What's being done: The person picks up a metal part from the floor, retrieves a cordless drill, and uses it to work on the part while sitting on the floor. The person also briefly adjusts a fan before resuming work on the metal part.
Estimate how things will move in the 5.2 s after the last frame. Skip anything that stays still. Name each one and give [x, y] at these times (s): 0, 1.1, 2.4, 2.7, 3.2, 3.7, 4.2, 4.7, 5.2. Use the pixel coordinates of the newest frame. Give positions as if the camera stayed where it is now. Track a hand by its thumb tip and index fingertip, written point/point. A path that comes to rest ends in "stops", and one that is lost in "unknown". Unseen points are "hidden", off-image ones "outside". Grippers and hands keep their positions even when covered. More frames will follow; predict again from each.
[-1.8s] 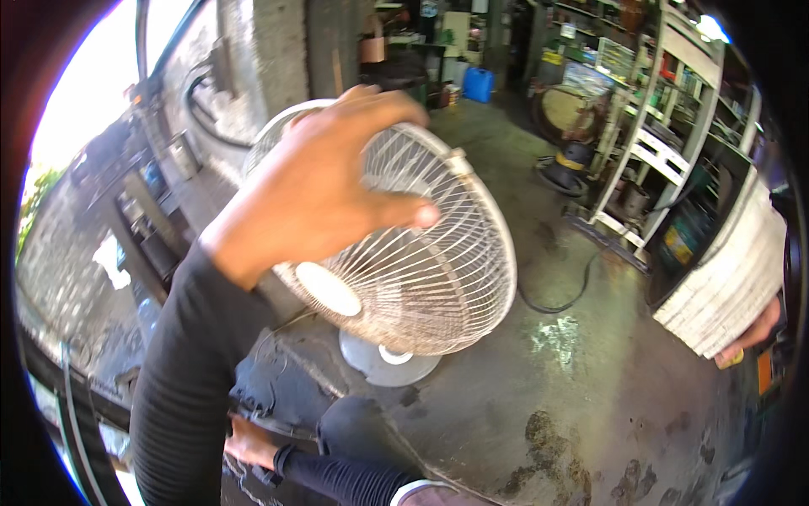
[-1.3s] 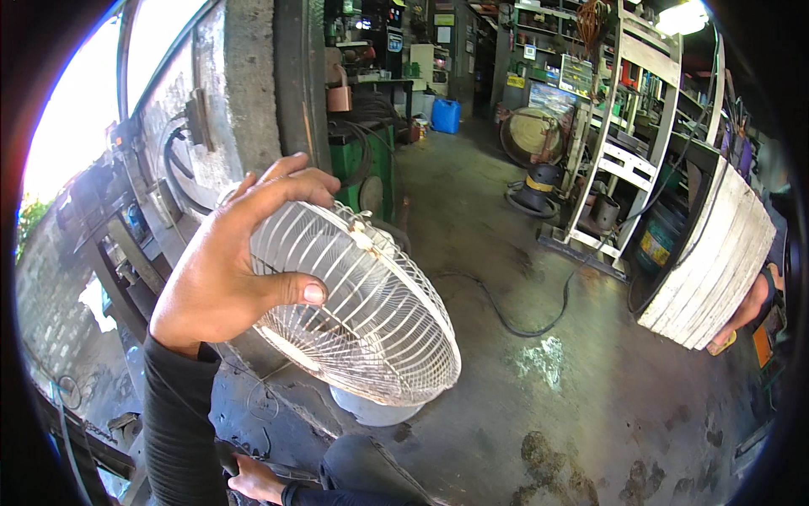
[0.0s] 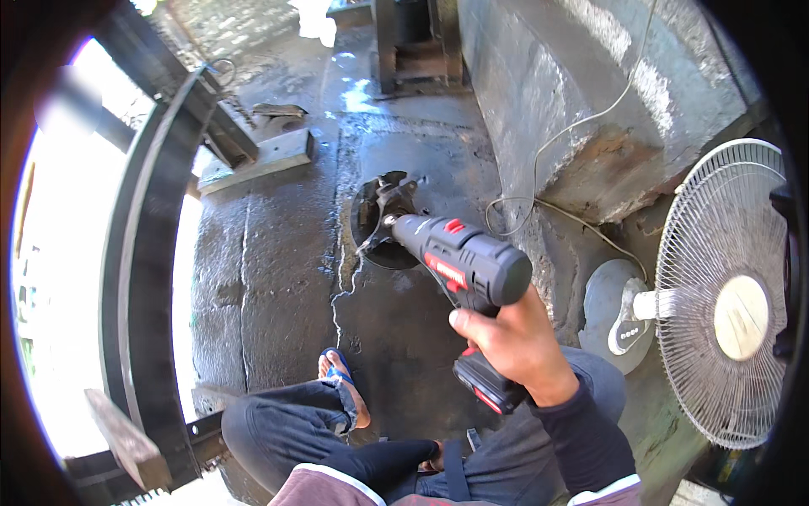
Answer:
black and red cordless drill: [474, 278] [483, 274] [485, 266] [478, 268] [492, 271] [493, 281] [494, 283] [494, 289] [501, 290]
left hand: [435, 471]/[431, 470] [304, 239]/[302, 222] [328, 257]/[330, 238] [328, 257]/[330, 237] [340, 254]/[340, 234] [443, 270]/[451, 246] [427, 245]/[439, 220] [406, 235]/[415, 211] [409, 231]/[417, 210]
right hand: [462, 309]/[461, 272] [478, 292]/[484, 283] [482, 287]/[487, 284] [478, 288]/[484, 282] [490, 293]/[495, 288] [490, 299]/[495, 294] [492, 303]/[498, 299] [494, 307]/[499, 306] [498, 309]/[503, 307]

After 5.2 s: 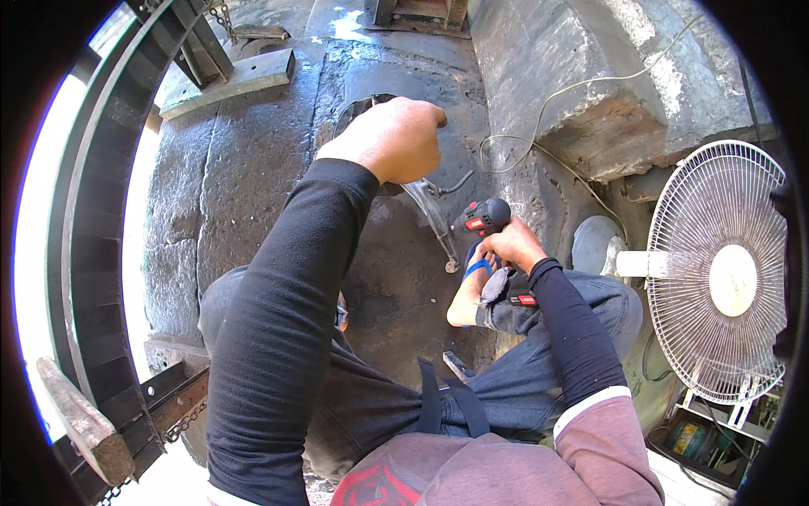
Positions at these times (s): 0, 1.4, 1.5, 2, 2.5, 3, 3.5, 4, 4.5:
left hand: [426, 140]/[431, 123] [453, 225]/[482, 211] [453, 225]/[477, 209] [457, 228]/[484, 210] [456, 236]/[468, 232] [455, 234]/[471, 227] [463, 223]/[477, 210] [464, 232]/[477, 219] [467, 229]/[480, 212]
right hand: [488, 246]/[491, 245] [484, 251]/[488, 247] [484, 252]/[488, 248] [488, 254]/[493, 256] [490, 259]/[497, 263] [488, 261]/[495, 262] [486, 253]/[491, 253] stops

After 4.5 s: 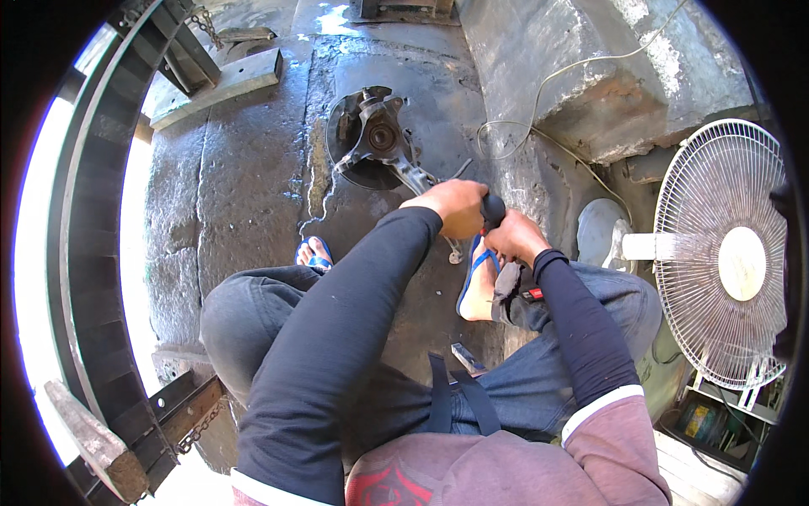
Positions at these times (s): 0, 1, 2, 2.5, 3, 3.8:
black and red cordless drill: [494, 219] [489, 199] [488, 210] [488, 214] [450, 244] [433, 230]
left hand: [468, 219]/[481, 201] [467, 197]/[478, 171] [467, 206]/[474, 187] [465, 205]/[475, 193] [444, 208]/[425, 227] [448, 233]/[420, 231]
right hand: [493, 241]/[499, 244] [483, 221]/[490, 218] [486, 232]/[492, 222] [488, 234]/[494, 225] [452, 262]/[462, 247] [436, 267]/[450, 246]

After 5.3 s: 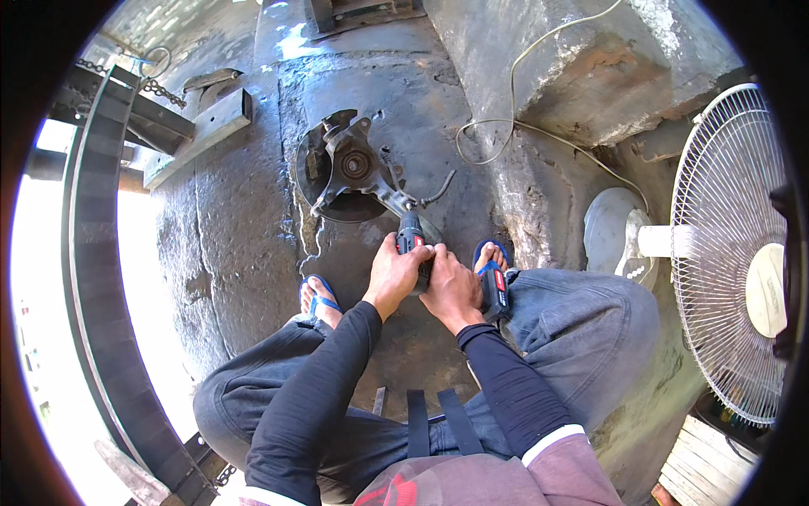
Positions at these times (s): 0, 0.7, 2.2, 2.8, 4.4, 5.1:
black and red cordless drill: [416, 247] [417, 247] [423, 247] [422, 251] [434, 263] [440, 262]
right hand: [427, 282]/[437, 255] [429, 282]/[439, 258] [435, 289]/[444, 260] [437, 289]/[445, 262] [444, 289]/[455, 263] [446, 286]/[457, 259]

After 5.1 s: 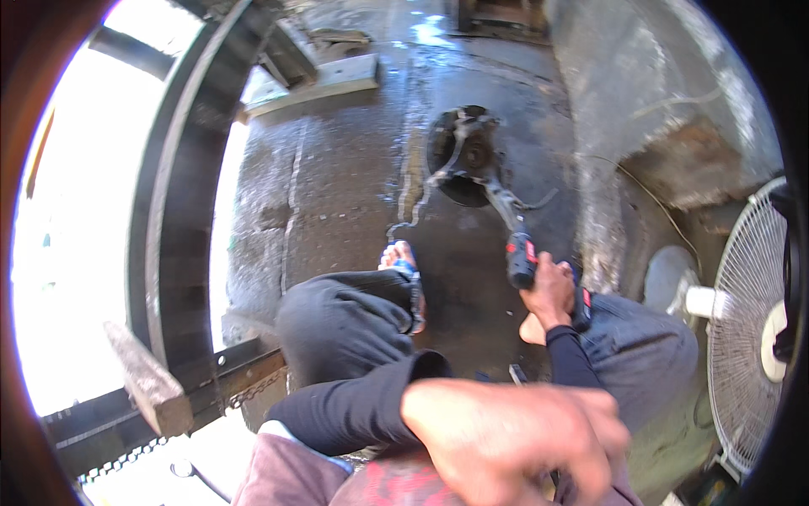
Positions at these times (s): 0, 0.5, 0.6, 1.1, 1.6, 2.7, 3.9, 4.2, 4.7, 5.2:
black and red cordless drill: [526, 263] [519, 257] [518, 254] [515, 251] [513, 249] [510, 238] stops
left hand: outside/[575, 502] [509, 255]/[492, 257] [520, 258]/[505, 267] [517, 255]/[502, 263] [517, 252]/[502, 261] [511, 240]/[496, 245] [514, 248]/[499, 257] [515, 245]/[498, 253] [515, 245]/[498, 254] [513, 249]/[492, 252]
right hand: [524, 286]/[541, 265] [515, 286]/[533, 264] [518, 287]/[536, 265] [515, 279]/[531, 263] [515, 274]/[529, 260] [513, 266]/[527, 252] [516, 275]/[530, 258] stops

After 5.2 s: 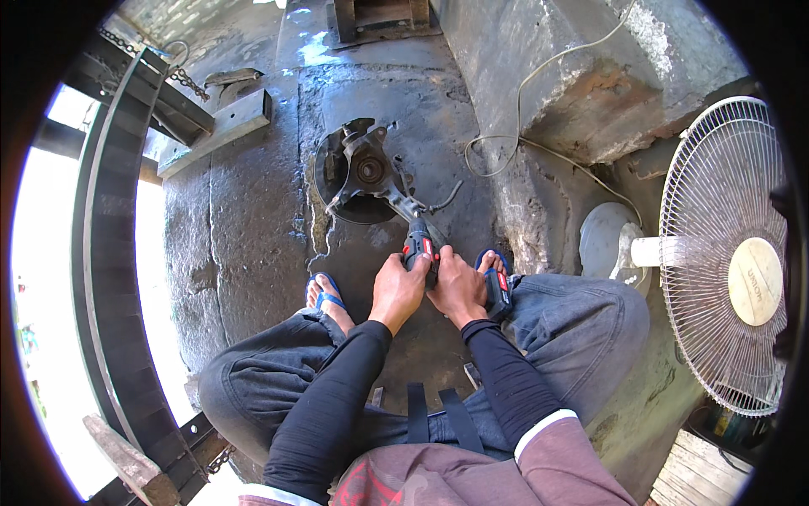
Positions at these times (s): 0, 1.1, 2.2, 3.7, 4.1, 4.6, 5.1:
black and red cordless drill: [423, 249] [420, 241] [430, 245] [469, 187] [484, 193] [470, 197] [479, 202]
left hand: [423, 257]/[406, 264] [419, 249]/[408, 256] [432, 251]/[415, 254] [472, 181]/[449, 167] [484, 181]/[466, 175] [461, 184]/[452, 185] [467, 198]/[457, 197]
right hand: [433, 279]/[446, 260] [428, 266]/[444, 251] [436, 274]/[450, 259] [478, 213]/[470, 199] [494, 221]/[495, 202] [479, 225]/[484, 207] [480, 240]/[475, 215]

